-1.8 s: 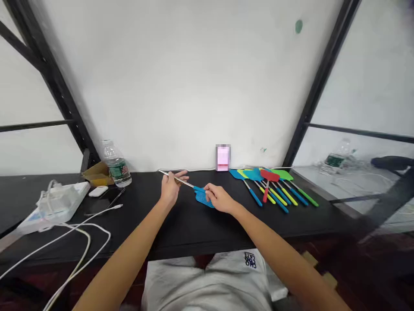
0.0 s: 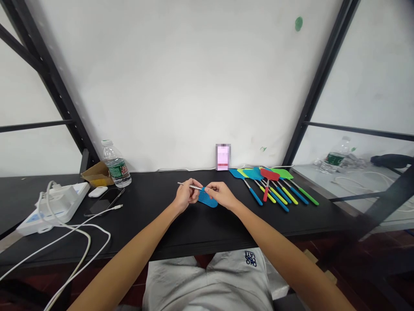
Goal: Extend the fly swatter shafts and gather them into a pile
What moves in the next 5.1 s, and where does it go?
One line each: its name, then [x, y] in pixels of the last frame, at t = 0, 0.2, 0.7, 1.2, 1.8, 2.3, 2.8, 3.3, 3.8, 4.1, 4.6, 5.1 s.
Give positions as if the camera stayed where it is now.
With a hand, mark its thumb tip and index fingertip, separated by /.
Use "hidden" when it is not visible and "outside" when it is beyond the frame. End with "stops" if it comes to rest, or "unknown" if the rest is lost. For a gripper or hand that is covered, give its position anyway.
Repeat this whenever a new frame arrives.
blue fly swatter head: [207, 199] [207, 199] [207, 199] [207, 196] [209, 202] [215, 174] [217, 174] [218, 174] [221, 181] stops
telescopic shaft with blue grip: [198, 188] [199, 189] [201, 190] [181, 194] [186, 199] [187, 197] [192, 192] [192, 191] [195, 197] stops
left hand: [195, 178]/[201, 187] [196, 179]/[201, 187] [196, 178]/[203, 187] [188, 177]/[184, 188] [204, 192]/[200, 194] [197, 179]/[200, 187] [200, 185]/[197, 193] [201, 187]/[196, 195] [205, 194]/[199, 202] [205, 195]/[200, 201] stops
right hand: [205, 190]/[205, 194] [207, 187]/[207, 193] [209, 184]/[207, 193] [203, 197]/[213, 187] [205, 200]/[211, 193] [220, 173]/[219, 176] [222, 173]/[223, 175] [223, 173]/[223, 174] [222, 180]/[225, 185] [222, 184]/[225, 186] [224, 179]/[222, 181] [223, 182]/[220, 181]

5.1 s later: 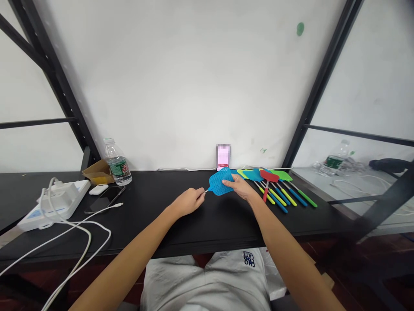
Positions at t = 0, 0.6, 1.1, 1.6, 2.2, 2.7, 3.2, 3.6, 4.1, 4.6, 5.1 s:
blue fly swatter head: [221, 181] [219, 184] [218, 184] [226, 176] [232, 168] [238, 166] [246, 163] [258, 166] [264, 167] [270, 171] [260, 169]
telescopic shaft with blue grip: [195, 199] [195, 200] [195, 200] [201, 192] [207, 184] [214, 183] stops
left hand: [206, 195]/[203, 201] [206, 195]/[202, 200] [205, 195]/[201, 200] [201, 196]/[198, 197] [205, 191]/[200, 194] [210, 190]/[206, 196] [208, 191]/[202, 199] [203, 191]/[200, 194] [196, 191]/[191, 196] [191, 189]/[186, 194] [198, 190]/[195, 194]
right hand: [223, 182]/[221, 181] [221, 182]/[221, 184] [218, 183]/[219, 185] [231, 171]/[234, 175] [217, 176]/[215, 182] [223, 170]/[220, 177] [232, 165]/[230, 172] [243, 164]/[240, 171] [249, 165]/[245, 171] [256, 168]/[250, 172] [244, 168]/[237, 173]

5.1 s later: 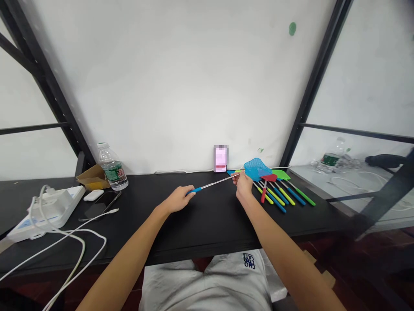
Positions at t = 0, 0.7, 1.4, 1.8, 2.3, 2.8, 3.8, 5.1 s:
blue fly swatter head: [257, 169] [243, 167] [237, 178] [236, 177] [225, 179] [219, 173] [156, 182] [161, 179]
telescopic shaft with blue grip: [213, 184] [201, 179] [196, 183] [196, 182] [197, 186] [192, 182] [149, 198] hidden
blue fly swatter head: [232, 174] hidden hidden hidden hidden hidden [234, 175] [233, 153]
metal telescopic shaft: hidden hidden hidden hidden hidden hidden [237, 186] [229, 172]
blue swatter handle grip: [254, 198] [254, 198] hidden hidden hidden hidden [239, 201] [225, 192]
left hand: [195, 192]/[193, 196] [187, 187]/[185, 190] [183, 186]/[183, 188] [183, 186]/[184, 188] [192, 188]/[193, 188] [188, 186]/[187, 188] [152, 203]/[148, 205] [166, 193]/[156, 194]
right hand: [242, 168]/[235, 174] [234, 167]/[231, 172] [237, 173]/[237, 174] [236, 172]/[237, 172] [227, 174]/[226, 174] [231, 173]/[231, 177] [235, 189]/[237, 187] [225, 173]/[227, 179]

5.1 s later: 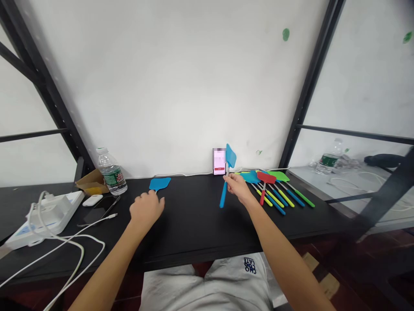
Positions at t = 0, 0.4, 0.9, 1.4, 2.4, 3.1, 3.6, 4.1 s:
blue fly swatter head: [230, 156] [234, 169] [225, 172] [219, 187] [225, 188] [231, 190] stops
metal telescopic shaft: [227, 175] [216, 184] [209, 185] [201, 193] [195, 187] [207, 192] [219, 183] hidden
blue swatter handle grip: [224, 195] [205, 195] [193, 198] [177, 202] hidden [198, 200] [204, 195] [205, 195]
left hand: [164, 197]/[155, 199] [214, 191]/[213, 194] [203, 191]/[204, 196] [204, 194]/[204, 197] [197, 187]/[197, 192] [209, 195]/[211, 190] [208, 195]/[205, 199] [213, 191]/[205, 202]
right hand: [223, 177]/[226, 182] [214, 179]/[213, 188] [233, 172]/[233, 179] [221, 180]/[221, 185] [227, 182]/[232, 182] [208, 187]/[211, 196] [212, 182]/[215, 195] unknown

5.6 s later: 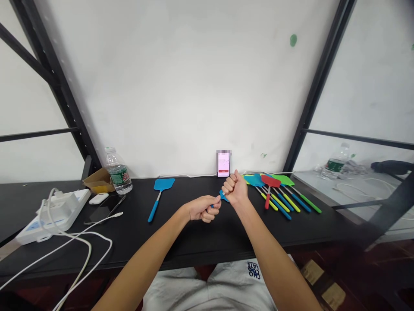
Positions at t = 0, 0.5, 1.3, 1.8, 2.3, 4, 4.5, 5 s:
metal telescopic shaft: [230, 186] [234, 190] [210, 189] [212, 192] [210, 202] hidden [222, 179] [216, 182]
blue swatter handle grip: [213, 205] [201, 191] [205, 201] [204, 202] [196, 197] [202, 193] [203, 196] [205, 197]
left hand: [223, 196]/[214, 207] [209, 193]/[201, 199] [209, 201]/[205, 205] [210, 201]/[204, 205] [199, 198]/[195, 199] [203, 194]/[203, 193] [205, 195]/[206, 194] [212, 195]/[208, 200]
right hand: [236, 168]/[237, 182] [245, 170]/[247, 178] [206, 190]/[210, 198] [210, 195]/[212, 200] [209, 196]/[212, 196] unknown

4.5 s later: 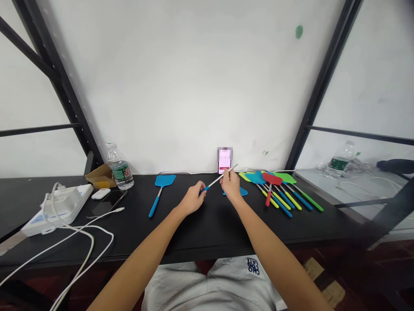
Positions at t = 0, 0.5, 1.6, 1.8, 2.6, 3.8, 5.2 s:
blue fly swatter head: [235, 192] [235, 192] [235, 192] [235, 192] [235, 192] [230, 189] [229, 184]
metal telescopic shaft: [223, 175] [216, 179] [204, 178] [202, 179] [199, 181] [209, 188] [213, 193]
left hand: [206, 191]/[207, 191] [212, 191]/[209, 196] [214, 191]/[204, 199] [213, 192]/[202, 199] [210, 193]/[200, 198] [210, 193]/[208, 197] [210, 197]/[210, 202]
right hand: [226, 171]/[221, 176] [222, 170]/[217, 174] [202, 174]/[209, 182] [199, 176]/[205, 183] [197, 178]/[204, 186] [229, 179]/[235, 182] [231, 172]/[233, 179]

